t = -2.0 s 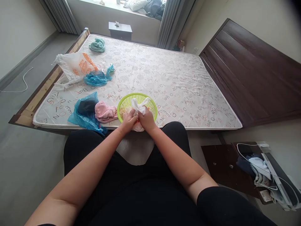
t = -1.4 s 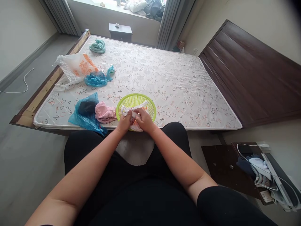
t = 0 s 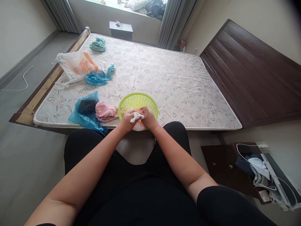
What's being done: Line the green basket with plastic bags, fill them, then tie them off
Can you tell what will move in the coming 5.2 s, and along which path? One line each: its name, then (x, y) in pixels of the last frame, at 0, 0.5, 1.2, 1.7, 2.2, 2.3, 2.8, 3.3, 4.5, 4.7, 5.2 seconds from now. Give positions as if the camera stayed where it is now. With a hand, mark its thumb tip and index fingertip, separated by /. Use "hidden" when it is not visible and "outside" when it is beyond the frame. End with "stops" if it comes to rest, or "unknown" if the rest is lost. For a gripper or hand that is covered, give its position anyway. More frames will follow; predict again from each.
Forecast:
left hand: (141, 117)/(143, 116) (143, 122)/(147, 118) (133, 113)/(136, 113) (129, 108)/(131, 112) (127, 109)/(123, 115) (127, 109)/(123, 116) (128, 110)/(123, 116) (127, 108)/(125, 115) (126, 108)/(126, 113) (127, 109)/(125, 114) (129, 110)/(126, 116)
right hand: (138, 115)/(139, 112) (138, 117)/(137, 114) (146, 106)/(145, 110) (150, 105)/(149, 109) (155, 103)/(156, 109) (155, 103)/(156, 109) (156, 103)/(157, 109) (157, 102)/(158, 109) (156, 104)/(156, 109) (153, 108)/(154, 109) (149, 110)/(149, 110)

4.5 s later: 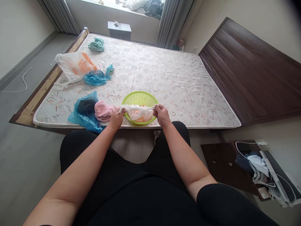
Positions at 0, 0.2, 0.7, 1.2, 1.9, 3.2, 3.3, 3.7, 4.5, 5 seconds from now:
white and orange plastic bag with pink contents: (139, 114) (139, 114) (139, 115) (140, 113) (142, 109) (136, 102) (133, 102) (125, 103) (123, 108) (116, 105)
right hand: (155, 103)/(155, 108) (151, 107)/(152, 108) (147, 109)/(148, 109) (154, 102)/(155, 110) (161, 102)/(163, 106) (165, 93)/(159, 97) (162, 93)/(155, 97) (148, 94)/(140, 99) (142, 97)/(136, 100) (139, 105)/(140, 98)

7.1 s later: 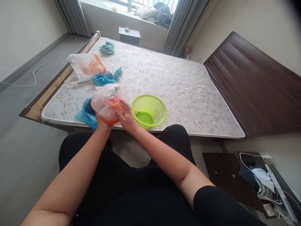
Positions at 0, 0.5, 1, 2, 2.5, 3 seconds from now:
white and orange plastic bag with pink contents: (109, 104) (103, 102) (98, 101) (82, 98) (94, 94) (119, 108)
pink cloth: (116, 112) (116, 112) (116, 112) (160, 49) (178, 23) (160, 107)
right hand: (116, 111)/(119, 100) (122, 128)/(121, 124) (128, 127)/(125, 123) unknown

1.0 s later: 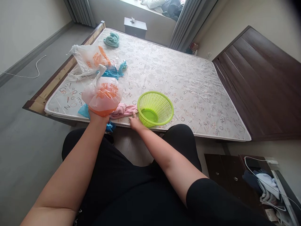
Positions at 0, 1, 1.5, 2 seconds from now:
white and orange plastic bag with pink contents: (103, 96) (87, 92) (99, 89) (124, 104)
pink cloth: (124, 110) (178, 38) (199, 9) (170, 106)
left hand: (92, 93)/(99, 89) (83, 98)/(80, 94) (102, 97)/(97, 95) (125, 108)/(120, 107)

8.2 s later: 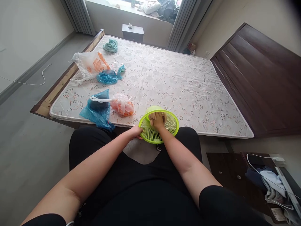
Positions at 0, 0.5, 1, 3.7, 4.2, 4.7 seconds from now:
pink cloth: (157, 117) (149, 123) (157, 118) (156, 138) (153, 136) (156, 119)
right hand: (154, 118)/(154, 112) (145, 115)/(145, 114) (161, 105)/(156, 105) (151, 136)/(152, 133) (148, 132)/(151, 131) (160, 112)/(162, 115)

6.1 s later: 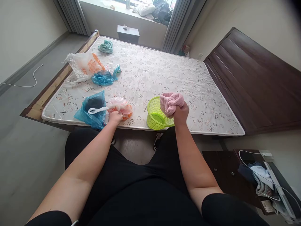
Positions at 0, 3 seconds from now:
pink cloth: (171, 103) (138, 108)
right hand: (174, 104)/(173, 101) (125, 100)/(122, 103)

